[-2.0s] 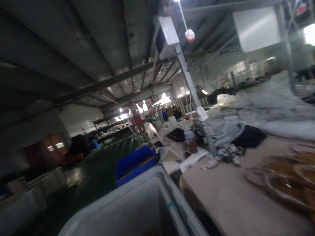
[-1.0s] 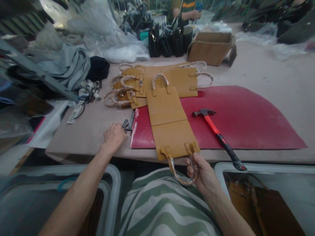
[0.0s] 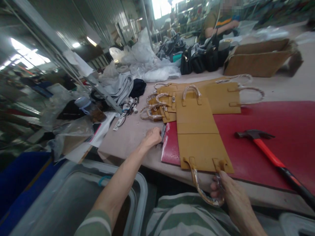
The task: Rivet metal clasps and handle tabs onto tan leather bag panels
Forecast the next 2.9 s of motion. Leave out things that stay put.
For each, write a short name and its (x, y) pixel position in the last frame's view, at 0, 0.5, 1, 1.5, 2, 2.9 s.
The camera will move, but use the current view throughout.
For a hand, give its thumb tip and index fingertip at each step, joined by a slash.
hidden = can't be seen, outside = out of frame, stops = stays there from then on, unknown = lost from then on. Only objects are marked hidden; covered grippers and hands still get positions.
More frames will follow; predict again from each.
claw hammer with red and black handle: (273, 159) (273, 159) (273, 159) (273, 159) (273, 159) (277, 171)
thin metal punch rod: hidden hidden (153, 130) (199, 151) (199, 154) (204, 156)
left hand: (161, 136)/(160, 136) (161, 137)/(158, 136) (155, 133)/(155, 132) (205, 149)/(198, 148) (201, 155)/(202, 156) (205, 158)/(207, 161)
right hand: (218, 169)/(214, 178) (221, 170)/(214, 179) (222, 171)/(214, 179) (224, 171)/(214, 180) (221, 174)/(214, 184) (267, 160)/(272, 167)

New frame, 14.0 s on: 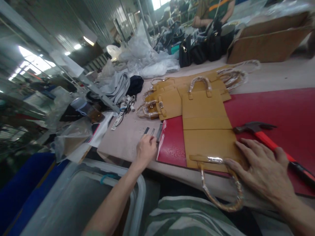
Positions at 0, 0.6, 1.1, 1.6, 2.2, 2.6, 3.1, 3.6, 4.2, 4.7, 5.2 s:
metal punch with white band and wide tip: (159, 133) (159, 133) (159, 133) (159, 133) (159, 133) (159, 133) (160, 129) (156, 137) (175, 140) (173, 140) (183, 142)
left hand: (155, 139)/(156, 141) (153, 136)/(151, 135) (152, 131)/(148, 130) (146, 131)/(142, 133) (146, 138)/(144, 139) (147, 138)/(145, 137) (161, 138)/(156, 139) (157, 144)/(152, 142) (176, 148)/(174, 143) (177, 151)/(178, 147) (188, 153)/(188, 150)

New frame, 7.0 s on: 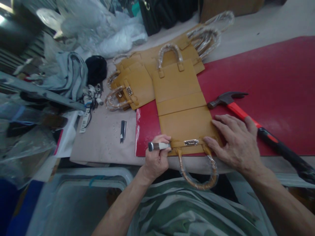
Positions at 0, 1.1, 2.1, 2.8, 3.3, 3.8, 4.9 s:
claw hammer with red and black handle: (255, 125) (255, 125) (258, 127) (271, 153) (274, 169) (280, 196) (265, 145)
metal punch with white band and wide tip: (159, 146) (158, 153) (164, 142) (170, 137) (171, 137) (171, 138) (152, 137)
left hand: (168, 146)/(170, 144) (167, 149)/(170, 147) (169, 146)/(171, 145) (170, 145)/(173, 145) (170, 147)/(174, 145) (170, 146)/(174, 145) (164, 142)/(166, 139)
right hand: (206, 136)/(211, 122) (207, 137)/(212, 122) (245, 129)/(249, 122) (252, 134)/(257, 148) unknown

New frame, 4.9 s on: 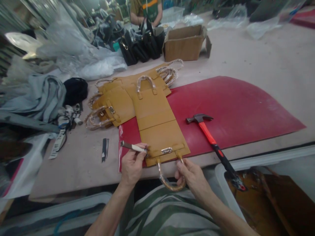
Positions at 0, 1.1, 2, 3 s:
metal punch with white band and wide tip: (134, 147) (157, 133) (158, 133) (162, 136)
left hand: (145, 151)/(146, 148) (170, 137)/(168, 137) (169, 138)/(169, 137) (171, 143)/(173, 140)
right hand: (177, 161)/(177, 170) (177, 150)/(173, 153) (176, 153)/(172, 154) (176, 155)/(175, 158)

